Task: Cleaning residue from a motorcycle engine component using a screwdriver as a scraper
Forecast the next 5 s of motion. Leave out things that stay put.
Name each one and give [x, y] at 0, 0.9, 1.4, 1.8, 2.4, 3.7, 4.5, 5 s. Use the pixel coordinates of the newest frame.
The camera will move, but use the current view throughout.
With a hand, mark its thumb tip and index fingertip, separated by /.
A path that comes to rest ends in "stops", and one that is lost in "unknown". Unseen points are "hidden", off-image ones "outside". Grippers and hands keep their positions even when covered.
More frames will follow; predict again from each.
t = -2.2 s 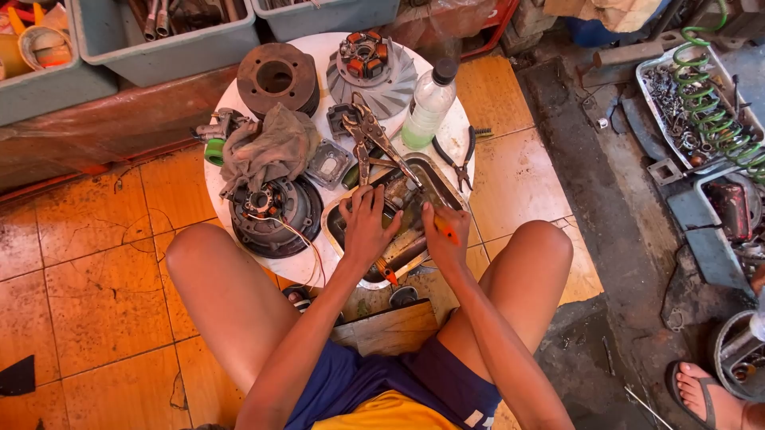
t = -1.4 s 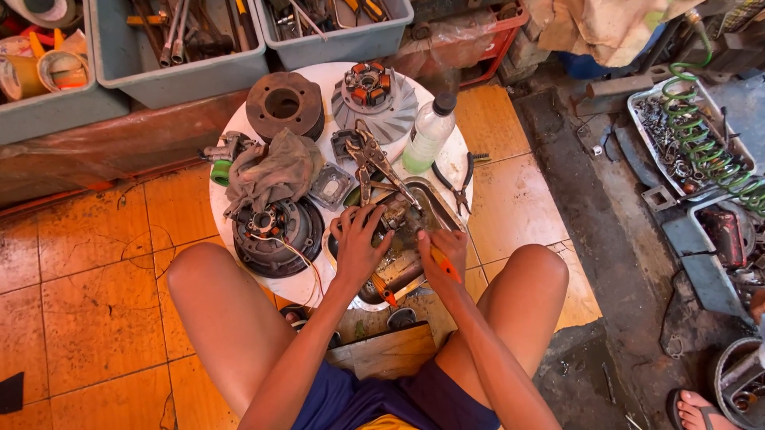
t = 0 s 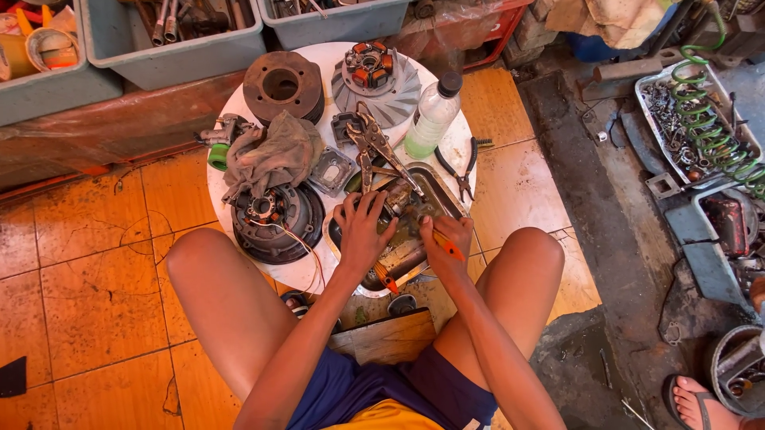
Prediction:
right hand: [425, 217]/[424, 233] [448, 222]/[445, 244] [421, 221]/[419, 236] [431, 217]/[428, 238] [440, 216]/[432, 236] [432, 218]/[428, 238] [438, 222]/[434, 243] [425, 221]/[422, 241]

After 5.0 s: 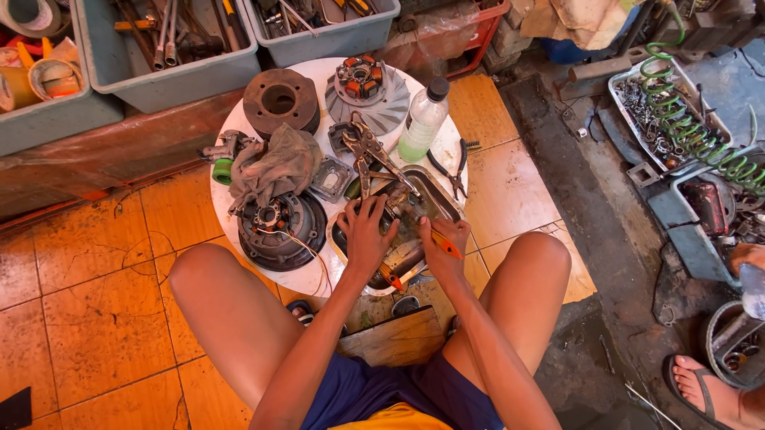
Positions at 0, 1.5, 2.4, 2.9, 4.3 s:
orange-handled brush: [439, 240] [429, 233] [460, 220] [458, 220] [453, 220]
right hand: [424, 217]/[422, 237] [406, 216]/[406, 223] [448, 211]/[456, 233] [447, 212]/[451, 232] [436, 198]/[435, 221]

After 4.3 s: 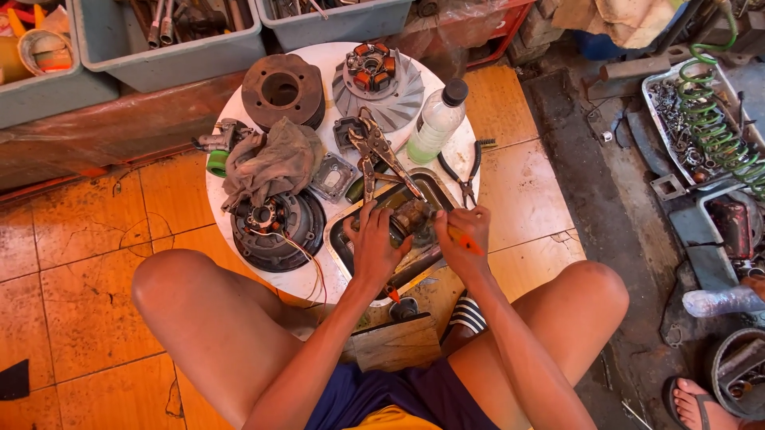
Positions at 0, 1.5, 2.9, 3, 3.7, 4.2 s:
orange-handled brush: [459, 236] [457, 240] [441, 253] [446, 245] [452, 240] [476, 223]
right hand: [442, 212]/[440, 236] [435, 215]/[438, 237] [421, 227]/[430, 246] [427, 223]/[433, 243] [432, 226]/[434, 247] [467, 215]/[460, 234]

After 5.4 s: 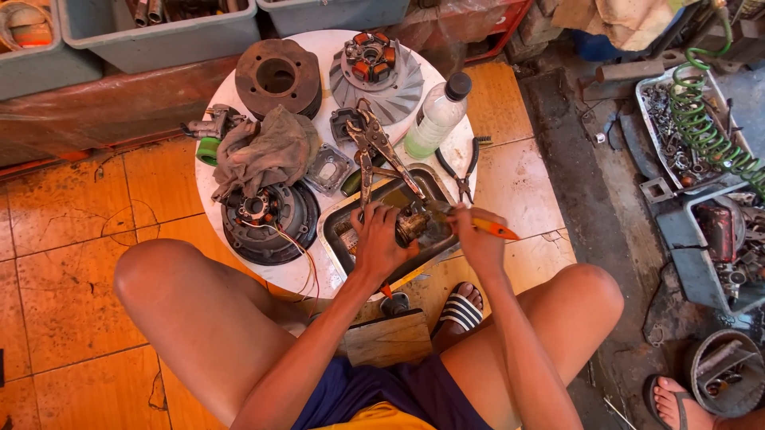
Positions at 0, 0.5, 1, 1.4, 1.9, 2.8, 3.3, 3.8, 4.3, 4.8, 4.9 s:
orange-handled brush: [476, 222] [467, 228] [450, 237] [451, 233] [455, 230] [448, 239] [471, 225] [454, 234] [454, 236] [454, 237] [448, 242]
left hand: [416, 236]/[399, 210] [403, 229]/[388, 204] [403, 227]/[388, 205] [403, 224]/[386, 204] [409, 230]/[399, 214] [417, 242]/[400, 212] [401, 239]/[391, 209] [405, 234]/[395, 214] [403, 235]/[392, 216] [409, 240]/[397, 219] [410, 242]/[397, 220]
right hand: [456, 208]/[447, 230] [448, 210]/[442, 237] [431, 218]/[436, 245] [441, 214]/[438, 241] [430, 225]/[441, 241] [432, 215]/[436, 241] [456, 211]/[456, 236] [430, 218]/[431, 246] stops

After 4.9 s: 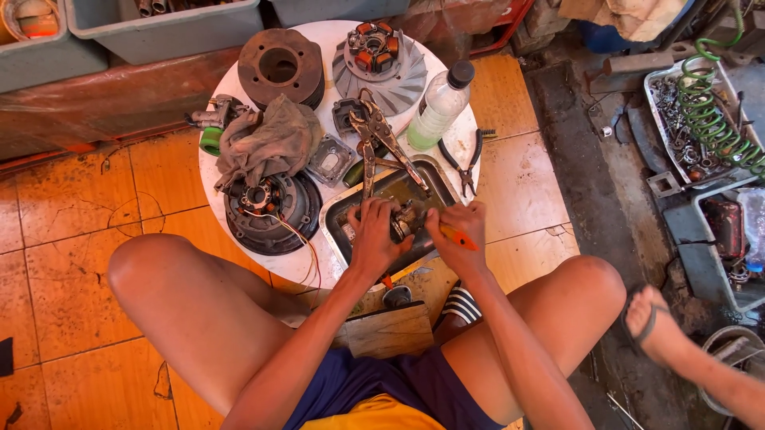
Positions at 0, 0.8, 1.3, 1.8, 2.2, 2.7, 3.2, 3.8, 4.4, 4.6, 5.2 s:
orange-handled brush: [449, 232] [463, 218] [446, 228] [458, 219] [450, 221] [453, 219] [449, 216] [451, 219] [461, 221] [452, 221] [471, 225]
metal crankshaft with bearings: [398, 222] [386, 208] [389, 207] [388, 204] [389, 204] [391, 202] [393, 201] [398, 207] [404, 216] [406, 215] [407, 222]
left hand: [411, 233]/[398, 211] [391, 211]/[385, 199] [397, 221]/[385, 199] [398, 213]/[384, 193] [399, 216]/[384, 193] [399, 215]/[384, 194] [402, 216]/[385, 193] [410, 218]/[396, 195] [418, 220]/[400, 197] [419, 226]/[403, 197] [422, 229]/[407, 201]
right hand: [433, 208]/[436, 236] [447, 199]/[446, 223] [427, 205]/[431, 229] [452, 204]/[448, 231] [433, 203]/[429, 230] [438, 199]/[435, 224] [432, 200]/[424, 225] [437, 208]/[442, 238] [442, 200]/[440, 228] [440, 200]/[435, 224] [452, 207]/[446, 222]

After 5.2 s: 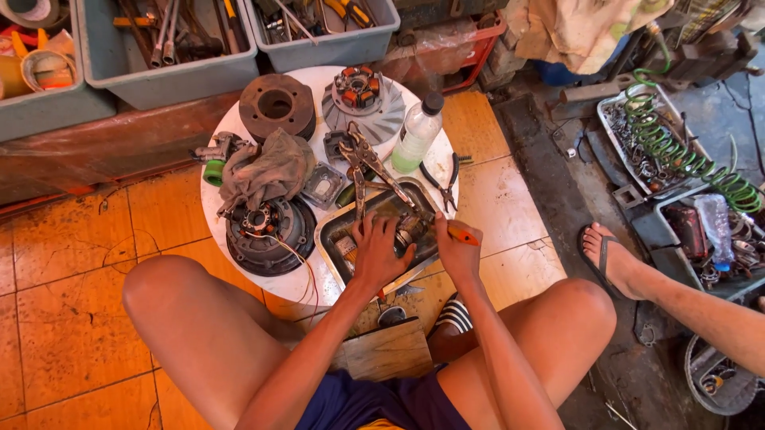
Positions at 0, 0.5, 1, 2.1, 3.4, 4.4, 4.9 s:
orange-handled brush: [457, 233] [459, 251] [477, 222] [434, 221] [446, 214] [443, 210] [436, 212]
metal crankshaft with bearings: [399, 236] [401, 236] [397, 224] [392, 232] [396, 231] [399, 223] [400, 217]
left hand: [413, 242]/[398, 218] [413, 246]/[403, 221] [389, 242]/[401, 223] [390, 249]/[396, 219] [390, 252]/[390, 218] [385, 236]/[393, 208] [387, 230]/[395, 202]
right hand: [438, 218]/[434, 232] [440, 232]/[428, 246] [456, 205]/[449, 228] [420, 211]/[418, 226] [428, 203]/[424, 215] [416, 211]/[422, 231] [422, 203]/[418, 229]

